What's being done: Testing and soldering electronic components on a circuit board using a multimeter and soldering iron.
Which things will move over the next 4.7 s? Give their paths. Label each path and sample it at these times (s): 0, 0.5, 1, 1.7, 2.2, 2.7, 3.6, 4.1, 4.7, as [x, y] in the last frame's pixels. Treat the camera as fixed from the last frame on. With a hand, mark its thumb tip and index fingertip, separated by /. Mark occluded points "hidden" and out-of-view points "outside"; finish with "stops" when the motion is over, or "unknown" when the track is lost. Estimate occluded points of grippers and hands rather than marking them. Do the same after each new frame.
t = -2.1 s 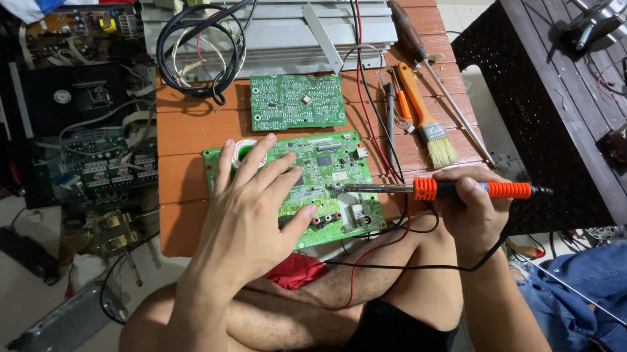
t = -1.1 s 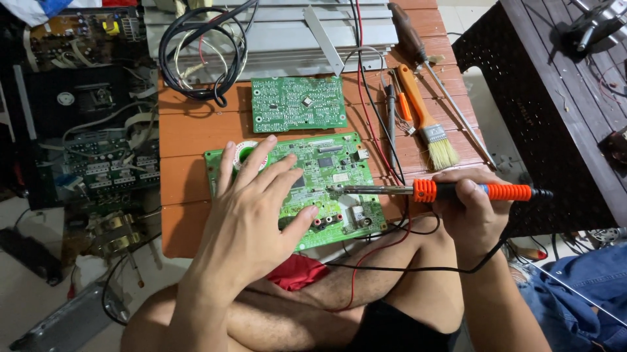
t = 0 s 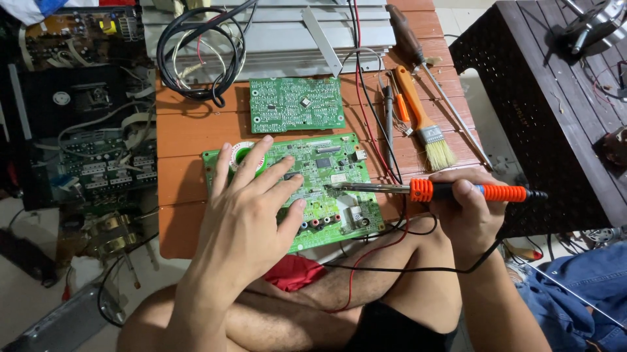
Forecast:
orange and black soldering iron: [428, 191] [428, 191] [430, 191] [442, 184] [199, 284] outside [31, 347] [66, 341] [72, 342]
flat silver cutter blade: [321, 42] [321, 42] [321, 42] [321, 42] [321, 42] [321, 42] [321, 42] [321, 42] [326, 75]
left hand: [299, 200]/[301, 180] [295, 199]/[300, 181] [295, 199]/[301, 180] [301, 210]/[303, 185] [218, 320]/[236, 302] outside outside/[35, 331] [41, 341]/[30, 336] [101, 340]/[85, 331]
right hand: [463, 187]/[439, 180] [463, 186]/[440, 180] [453, 184]/[448, 182] [481, 191]/[461, 180] [224, 299]/[212, 284] [242, 299]/[227, 283] [304, 326]/[293, 311] [338, 136]/[336, 115] [325, 65]/[318, 63]

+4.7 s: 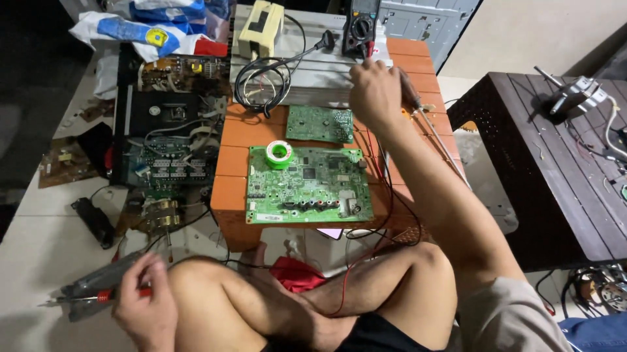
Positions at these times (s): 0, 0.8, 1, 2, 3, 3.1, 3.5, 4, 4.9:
flat silver cutter blade: [363, 87] [366, 121] [363, 127] [398, 93] [394, 120] [381, 134] [358, 144] [354, 153] hidden
large green circuit board with AV sockets: [308, 184] [308, 184] [308, 184] [308, 184] [308, 184] [308, 184] [308, 184] [323, 180] [318, 162]
green solder wire spool: [279, 154] [279, 154] [279, 154] [279, 154] [279, 154] [279, 154] [279, 154] [279, 154] [286, 137]
left hand: [161, 268]/[151, 257] [332, 213]/[315, 143] [338, 208]/[320, 147] [340, 209]/[321, 147] [342, 204]/[322, 147] [342, 202]/[322, 146] [344, 202]/[325, 141] [341, 202]/[322, 154] [332, 185]/[315, 143]
right hand: [364, 79]/[359, 78] [356, 142]/[357, 131] [353, 144]/[358, 142] [398, 92]/[393, 78] [388, 117]/[379, 102] [381, 132]/[372, 124] [365, 152]/[355, 139] [361, 157]/[355, 148] [351, 143]/[349, 135]

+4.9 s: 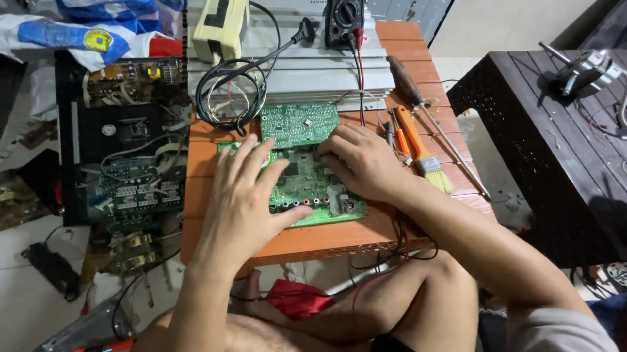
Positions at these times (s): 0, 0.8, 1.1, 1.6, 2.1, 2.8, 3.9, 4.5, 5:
left hand: [310, 210]/[286, 164] [313, 205]/[287, 171] [313, 205]/[287, 171] [312, 204]/[287, 170] [311, 205]/[292, 171] [312, 204]/[294, 171] [311, 205]/[292, 171] [262, 167]/[256, 144] [285, 218]/[266, 188]
right hand: [327, 160]/[324, 152] [328, 156]/[326, 151] [328, 156]/[327, 150] [329, 156]/[327, 150] [328, 155]/[325, 149] [328, 156]/[327, 150] [328, 157]/[328, 152] [342, 143]/[335, 130] [340, 149]/[333, 140]

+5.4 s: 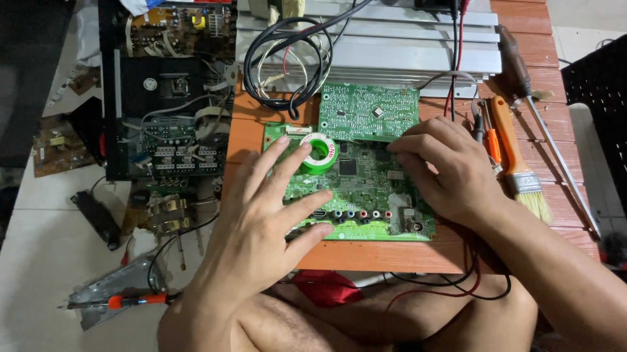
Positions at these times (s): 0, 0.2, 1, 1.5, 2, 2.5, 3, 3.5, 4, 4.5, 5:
left hand: [330, 228]/[328, 199] [331, 229]/[319, 201] [333, 231]/[310, 155] [334, 230]/[307, 157] [330, 235]/[305, 145] [331, 236]/[300, 145] [328, 233]/[312, 164] [321, 230]/[300, 155] [331, 228]/[299, 168] stops
right hand: [403, 157]/[393, 148] [403, 161]/[386, 150] [388, 180]/[384, 166] [389, 181]/[383, 168] [390, 183]/[385, 170] [395, 182]/[387, 170] [396, 175]/[384, 160] [393, 178]/[384, 154] [372, 191]/[358, 181] [343, 191]/[335, 184] [344, 192]/[342, 185]

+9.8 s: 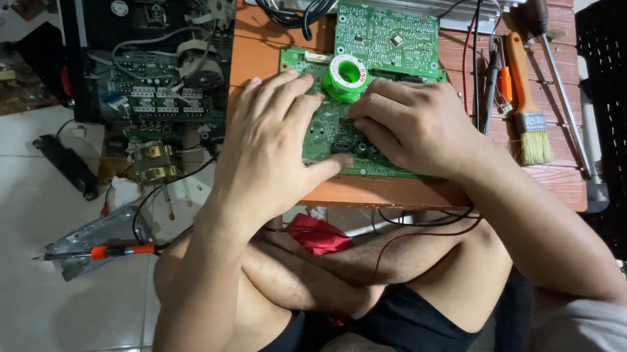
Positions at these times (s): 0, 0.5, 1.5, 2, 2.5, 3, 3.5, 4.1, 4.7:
left hand: [348, 159]/[318, 99] [349, 159]/[317, 100] [351, 162]/[314, 101] [349, 161]/[315, 100] [349, 161]/[314, 99] [335, 165]/[300, 105] [254, 197]/[234, 180] [148, 299]/[149, 294] [139, 252]/[151, 263]
right hand: [362, 118]/[359, 113] [361, 115]/[361, 110] [358, 123]/[355, 117] [358, 119]/[356, 115] [357, 119]/[356, 114] [464, 26]/[471, 21] [500, 52]/[500, 34] outside [458, 256]/[449, 241]

